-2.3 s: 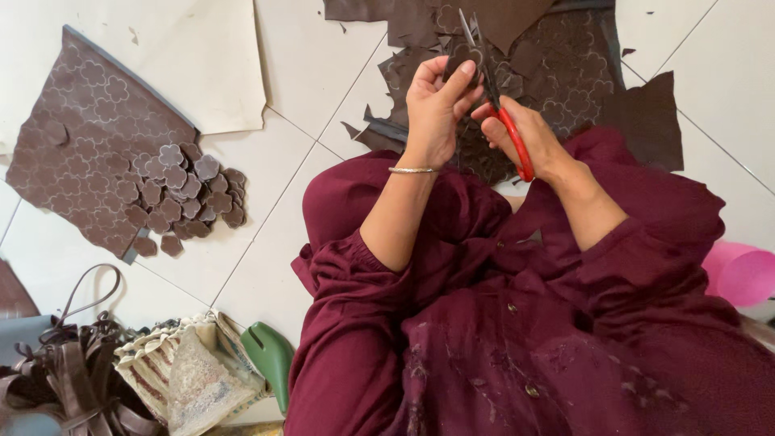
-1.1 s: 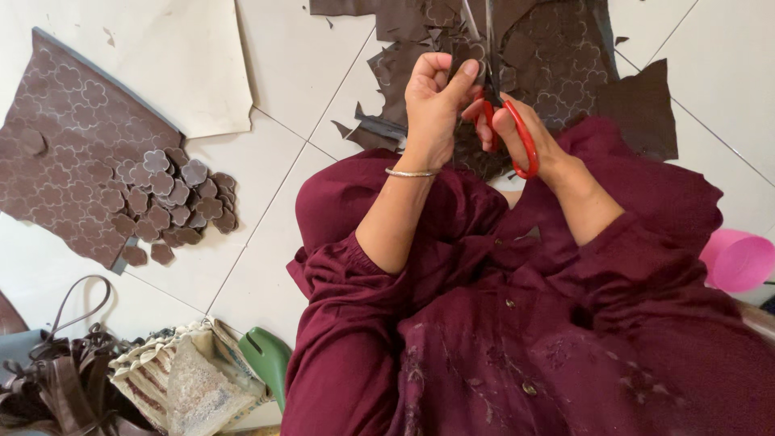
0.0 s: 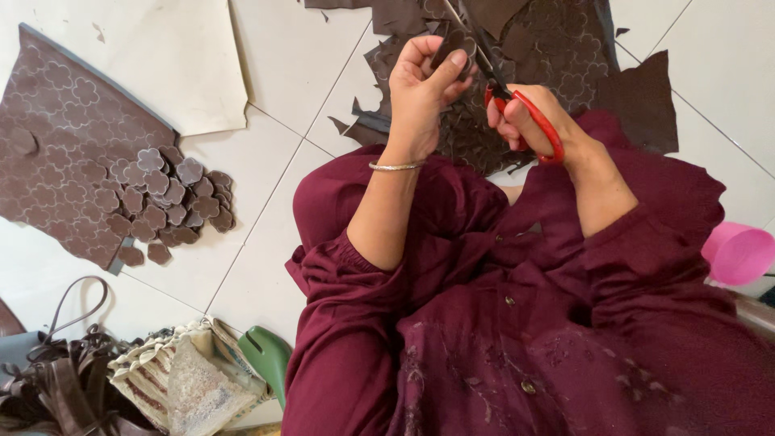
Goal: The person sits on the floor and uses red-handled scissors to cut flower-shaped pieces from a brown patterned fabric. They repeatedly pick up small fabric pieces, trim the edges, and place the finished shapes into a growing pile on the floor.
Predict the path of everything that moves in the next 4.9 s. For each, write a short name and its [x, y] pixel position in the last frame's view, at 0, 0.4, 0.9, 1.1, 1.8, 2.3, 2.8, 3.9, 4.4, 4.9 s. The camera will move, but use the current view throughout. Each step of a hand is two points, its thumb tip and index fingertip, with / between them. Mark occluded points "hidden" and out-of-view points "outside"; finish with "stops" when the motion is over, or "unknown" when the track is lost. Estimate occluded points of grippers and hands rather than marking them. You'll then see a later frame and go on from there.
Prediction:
left hand: [459, 53]/[446, 45] [452, 50]/[447, 37] [450, 50]/[447, 36] [452, 52]/[449, 38] [461, 57]/[458, 44] [465, 60]/[463, 44] [462, 60]/[463, 47] [468, 58]/[461, 58] stops
right hand: [518, 105]/[500, 125] [519, 106]/[506, 129] [515, 104]/[504, 131] [514, 104]/[493, 129] [508, 102]/[481, 122] [510, 100]/[484, 127] [512, 87]/[483, 112] [515, 110]/[486, 116] [515, 109]/[496, 121] [512, 107]/[506, 127]

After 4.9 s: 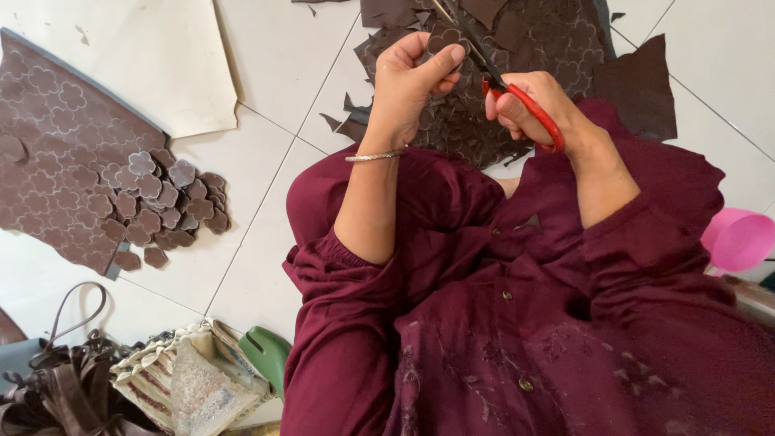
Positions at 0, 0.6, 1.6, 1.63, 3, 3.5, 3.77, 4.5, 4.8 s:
red-handled scissors: [495, 79] [497, 56] [495, 48] [495, 48] [496, 38] [490, 46] [494, 46] [509, 51] [507, 54]
brown flower-shaped fabric piece: [446, 42] [463, 81] [464, 78] [463, 78] [461, 67] [452, 70] [458, 72] [467, 74] [451, 63]
left hand: [457, 48]/[453, 49] [477, 94]/[479, 53] [468, 98]/[468, 49] [467, 99]/[468, 50] [447, 85]/[437, 60] [454, 76]/[452, 68] [454, 76]/[453, 68] [470, 70]/[473, 57] [457, 62]/[458, 40]
right hand: [506, 100]/[501, 119] [476, 81]/[494, 88] [477, 72]/[485, 80] [477, 72]/[484, 79] [475, 67]/[482, 75] [472, 75]/[477, 80] [476, 76]/[479, 83] [487, 77]/[488, 83] [494, 75]/[492, 82]

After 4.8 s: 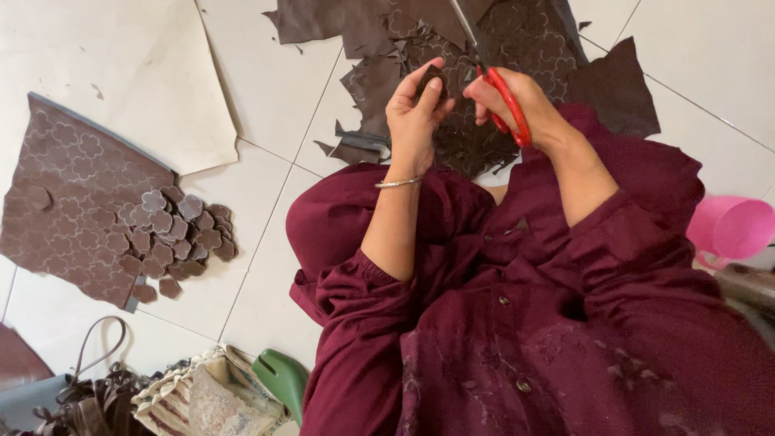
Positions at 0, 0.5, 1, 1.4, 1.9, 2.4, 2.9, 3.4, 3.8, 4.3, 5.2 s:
red-handled scissors: [482, 70] [471, 97] [471, 98] [472, 98] [472, 97] [475, 97] [484, 99] [490, 86] [483, 97] [484, 98] [494, 71]
left hand: [437, 82]/[436, 62] [435, 74]/[413, 48] [435, 73]/[412, 46] [434, 74]/[411, 44] [434, 74]/[410, 45] [432, 75]/[407, 41] [430, 79]/[402, 38] [432, 78]/[420, 68] [437, 76]/[433, 74] [439, 78]/[436, 76] [433, 71]/[441, 67]
right hand: [472, 91]/[472, 97] [462, 122]/[462, 112] [465, 121]/[464, 119] [473, 115]/[468, 128] [472, 110]/[475, 131] [476, 108]/[484, 132] [487, 109]/[497, 135] [485, 106]/[480, 109] [477, 124]/[474, 117] [483, 122]/[474, 125] [475, 95]/[482, 101]

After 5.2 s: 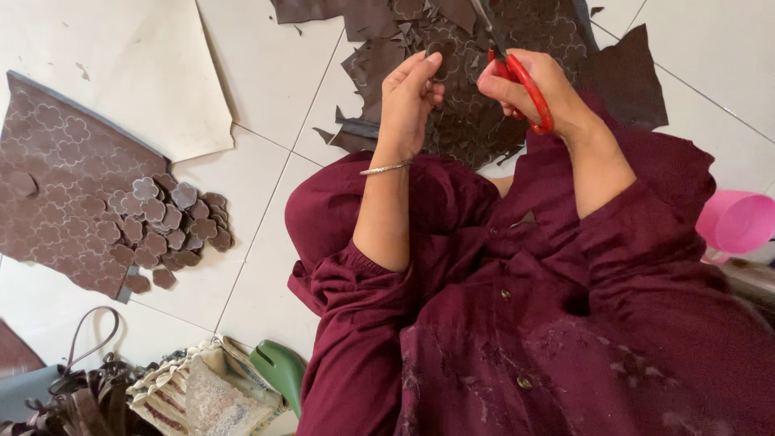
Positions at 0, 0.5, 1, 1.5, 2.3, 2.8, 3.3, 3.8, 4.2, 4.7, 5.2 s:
red-handled scissors: [501, 57] [508, 43] [506, 35] [518, 22] [520, 19] [510, 23] [474, 82] [505, 46] [514, 47] [513, 42] [506, 42]
brown flower-shaped fabric piece: [441, 62] [465, 66] [455, 8] outside outside outside [439, 53] [460, 62] [473, 65] [472, 70] [448, 54]
left hand: [437, 56]/[445, 52] [461, 73]/[458, 66] [456, 16]/[448, 16] outside outside outside [442, 60]/[433, 63] [460, 67]/[455, 71] [441, 57]/[456, 72] [448, 76]/[456, 72] [452, 69]/[445, 69]
right hand: [481, 83]/[487, 89] [489, 71]/[484, 71] [497, 68]/[486, 57] [509, 54]/[492, 46] [517, 34]/[516, 67] [536, 32]/[499, 68] [493, 100]/[473, 117] [481, 68]/[483, 75] [491, 66]/[497, 74] [489, 65]/[488, 73] [493, 52]/[476, 63]

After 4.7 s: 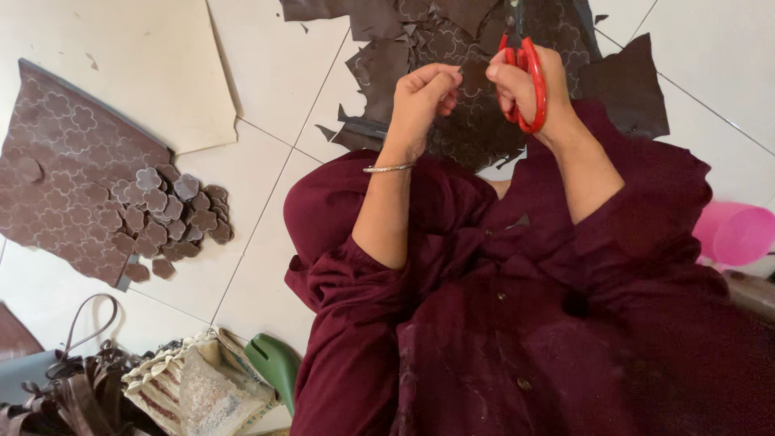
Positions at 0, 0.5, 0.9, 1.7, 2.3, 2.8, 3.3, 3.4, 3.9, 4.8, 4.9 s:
red-handled scissors: [517, 46] [510, 46] [471, 83] [472, 87] [472, 85] [473, 85] [499, 62] [490, 67] [489, 74] [489, 96] [488, 96]
brown flower-shaped fabric piece: [476, 73] [452, 56] [430, 49] [434, 47] [436, 49] [435, 51] [153, 103] [136, 156] hidden hidden hidden
left hand: [452, 78]/[460, 75] [456, 71]/[449, 70] [441, 58]/[438, 55] [445, 57]/[445, 57] [445, 57]/[443, 56] [444, 59]/[443, 57] [176, 119]/[170, 115] [152, 156]/[145, 152] outside/[519, 412] outside outside
right hand: [493, 68]/[492, 76] [497, 55]/[480, 66] [464, 103]/[456, 98] [479, 100]/[464, 115] [481, 104]/[469, 117] [477, 94]/[472, 116] [478, 77]/[512, 86] [473, 85]/[509, 90] [468, 92]/[507, 94] [464, 113]/[502, 113] [464, 114]/[502, 113]

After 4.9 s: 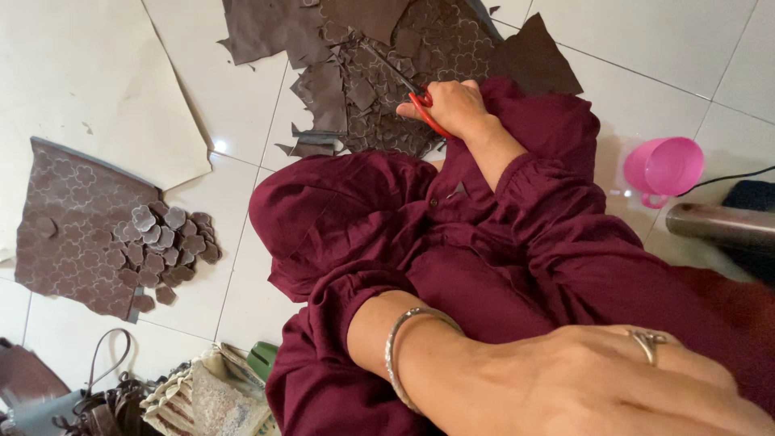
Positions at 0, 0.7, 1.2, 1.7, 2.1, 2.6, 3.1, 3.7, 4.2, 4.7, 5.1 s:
red-handled scissors: [415, 93] [414, 81] [399, 81] [390, 54] [388, 57] [385, 52] [391, 50] stops
small brown fabric piece: hidden hidden [374, 106] [369, 90] [367, 94] [371, 97] [370, 86] stops
left hand: outside [387, 137]/[374, 91] [375, 110]/[382, 103] [380, 93]/[373, 70] [379, 100]/[362, 76] [370, 102]/[369, 86] [370, 91]/[367, 86] [368, 88]/[364, 87] [363, 87]/[358, 83] [363, 87]/[357, 85] [366, 89]/[362, 87]
right hand: [397, 111]/[434, 106] [396, 96]/[431, 98] [388, 101]/[417, 95] [376, 78]/[395, 83] [383, 88]/[386, 72] [379, 82]/[386, 69] [380, 83]/[396, 72] stops

